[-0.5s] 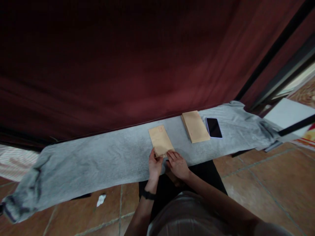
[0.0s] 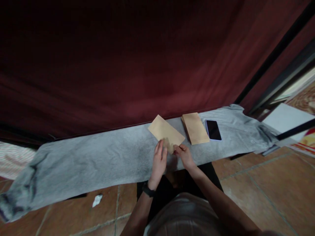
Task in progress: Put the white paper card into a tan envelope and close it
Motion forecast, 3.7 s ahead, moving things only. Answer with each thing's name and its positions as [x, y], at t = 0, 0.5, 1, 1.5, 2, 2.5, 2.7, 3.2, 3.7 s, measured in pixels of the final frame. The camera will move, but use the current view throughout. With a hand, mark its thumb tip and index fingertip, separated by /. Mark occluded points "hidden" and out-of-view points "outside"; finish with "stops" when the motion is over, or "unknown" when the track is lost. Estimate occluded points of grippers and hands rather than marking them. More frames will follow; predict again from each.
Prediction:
tan paper envelope: [166, 134] [166, 142] [162, 142] [162, 144] [162, 144] [162, 144] [161, 143] [175, 132] [197, 127]
left hand: [165, 149]/[164, 141] [170, 157]/[170, 148] [169, 159]/[172, 150] [166, 145]/[163, 138] [169, 143]/[167, 136] [178, 165]/[177, 153] [176, 169]/[177, 157] [166, 158]/[163, 153] [171, 165]/[172, 159]
right hand: [174, 146]/[172, 149] [178, 154]/[179, 158] unknown

